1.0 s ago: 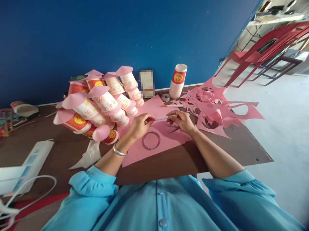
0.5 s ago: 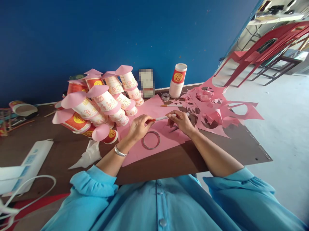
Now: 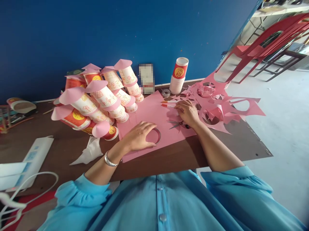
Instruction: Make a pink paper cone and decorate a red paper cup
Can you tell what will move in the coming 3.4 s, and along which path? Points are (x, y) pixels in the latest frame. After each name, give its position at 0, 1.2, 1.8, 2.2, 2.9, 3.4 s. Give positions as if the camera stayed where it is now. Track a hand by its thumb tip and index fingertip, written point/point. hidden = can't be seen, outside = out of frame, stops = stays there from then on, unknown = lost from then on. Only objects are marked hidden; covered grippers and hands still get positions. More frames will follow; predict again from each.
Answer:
thin tape ring: (153, 135) (134, 138) (105, 150) (108, 159) (106, 152) (103, 153)
pink paper sheet with traced circle: (160, 126) (152, 130) (146, 129) (143, 133) (153, 133) (170, 131)
left hand: (154, 144)/(157, 127) (136, 143)/(131, 130) (110, 154)/(97, 141) (112, 162)/(105, 150) (109, 156)/(104, 148) (128, 157)/(133, 152)
right hand: (178, 108)/(173, 109) (174, 140)/(173, 142) (179, 134)/(178, 138) (182, 131)/(174, 130) (186, 128)/(180, 130) (199, 111)/(189, 107)

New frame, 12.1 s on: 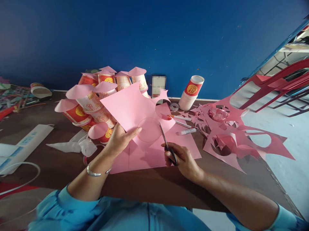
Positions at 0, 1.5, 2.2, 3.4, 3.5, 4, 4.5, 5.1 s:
pink paper sheet with traced circle: (137, 116) (140, 113) (143, 116) (145, 120) (145, 120) (146, 120) (147, 121) (147, 125)
black-handled scissors: (167, 146) (165, 147) (165, 148) (164, 150) (164, 150) (164, 151) (162, 152) (162, 153)
left hand: (143, 126)/(140, 120) (139, 123)/(133, 114) (140, 124)/(135, 114) (142, 125)/(138, 111) (142, 125)/(138, 111) (142, 127)/(140, 113) (142, 128)/(141, 115) (144, 130)/(142, 117)
right hand: (163, 150)/(160, 148) (162, 152)/(159, 151) (161, 154)/(160, 152) (160, 158)/(159, 155) (159, 158)/(159, 155) (159, 159)/(159, 156) (159, 160)/(157, 157) (158, 161)/(156, 158)

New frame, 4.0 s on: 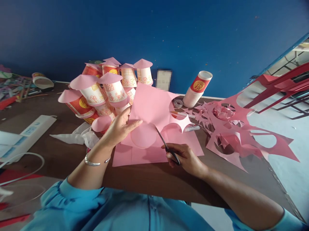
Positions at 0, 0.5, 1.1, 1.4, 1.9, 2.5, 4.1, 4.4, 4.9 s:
pink paper sheet with traced circle: (151, 115) (152, 116) (151, 120) (150, 123) (159, 121) (159, 123) hidden (161, 122) (161, 122)
left hand: (146, 121)/(144, 107) (146, 122)/(145, 109) (148, 124)/(147, 112) (147, 122)/(148, 110) (153, 130)/(155, 118) (156, 127)/(152, 124) unknown
right hand: (163, 154)/(161, 152) (162, 155)/(160, 152) (162, 156)/(159, 153) (162, 156)/(159, 153) (168, 147)/(162, 145) (168, 148)/(162, 146) (167, 150)/(162, 149) stops

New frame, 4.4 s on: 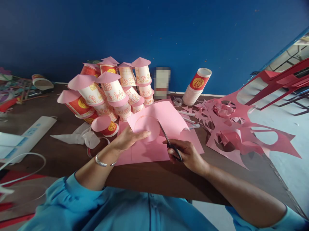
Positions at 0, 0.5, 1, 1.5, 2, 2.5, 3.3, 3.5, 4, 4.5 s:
pink paper sheet with traced circle: (160, 121) (161, 121) (165, 122) (166, 121) (164, 123) (164, 119) (159, 133) stops
left hand: (152, 132)/(151, 122) (151, 133)/(151, 121) (150, 135)/(153, 122) (150, 135)/(152, 123) (149, 136)/(153, 123) (149, 120)/(146, 119) (152, 124)/(146, 126) (154, 125)/(145, 131) unknown

